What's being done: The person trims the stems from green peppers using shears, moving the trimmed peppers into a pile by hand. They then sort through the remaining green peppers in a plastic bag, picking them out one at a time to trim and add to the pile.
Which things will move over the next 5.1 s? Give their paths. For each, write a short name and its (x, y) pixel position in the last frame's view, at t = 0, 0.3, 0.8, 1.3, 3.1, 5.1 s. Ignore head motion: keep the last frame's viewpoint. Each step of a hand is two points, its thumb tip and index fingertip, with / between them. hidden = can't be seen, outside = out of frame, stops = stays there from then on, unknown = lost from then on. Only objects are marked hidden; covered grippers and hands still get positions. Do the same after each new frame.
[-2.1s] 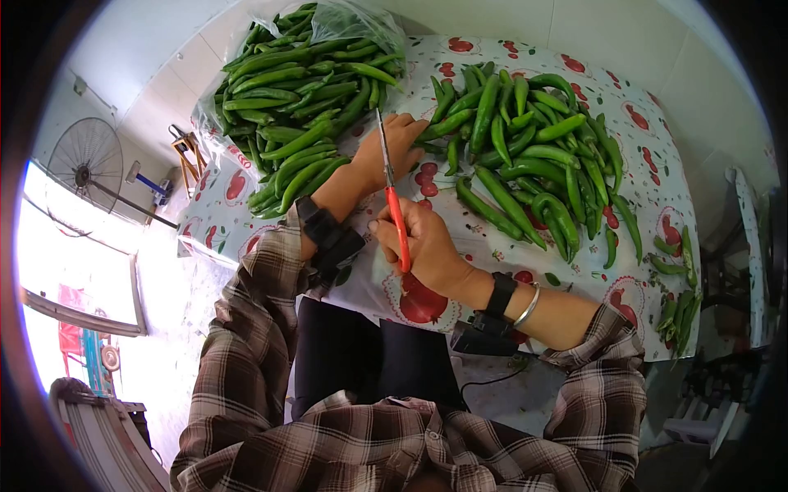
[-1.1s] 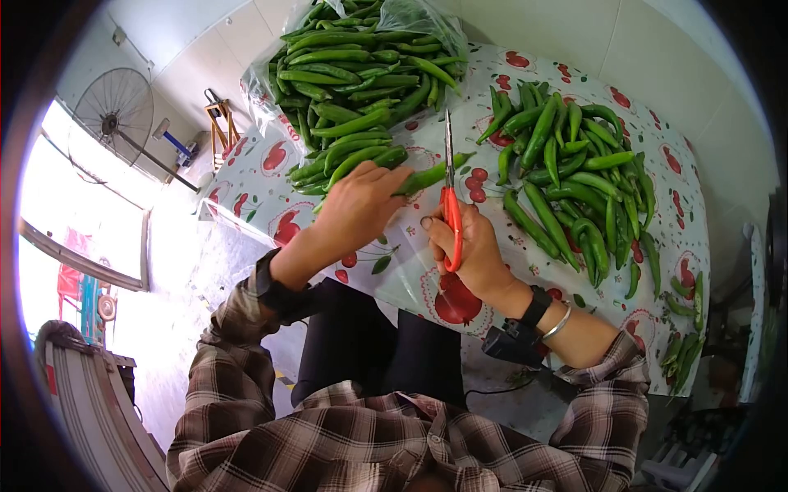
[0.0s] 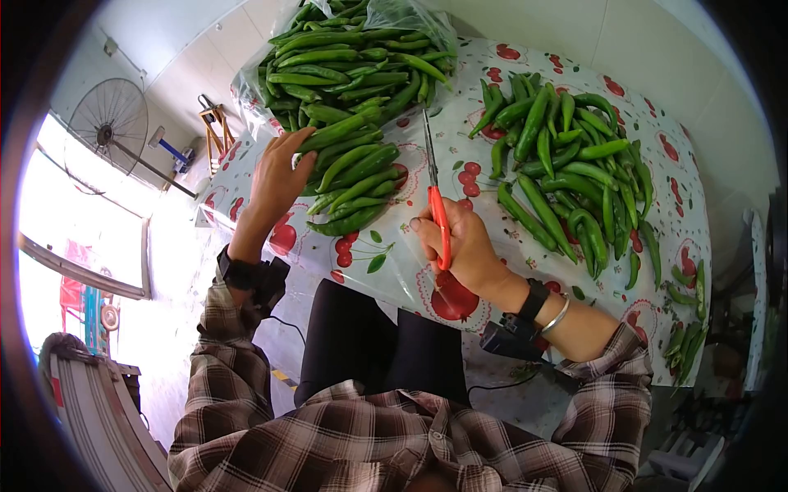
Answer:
left hand: (312, 155)/(312, 130) (314, 154)/(318, 126) (354, 179)/(356, 144) (379, 217)/(387, 186) (383, 212)/(402, 183) unknown

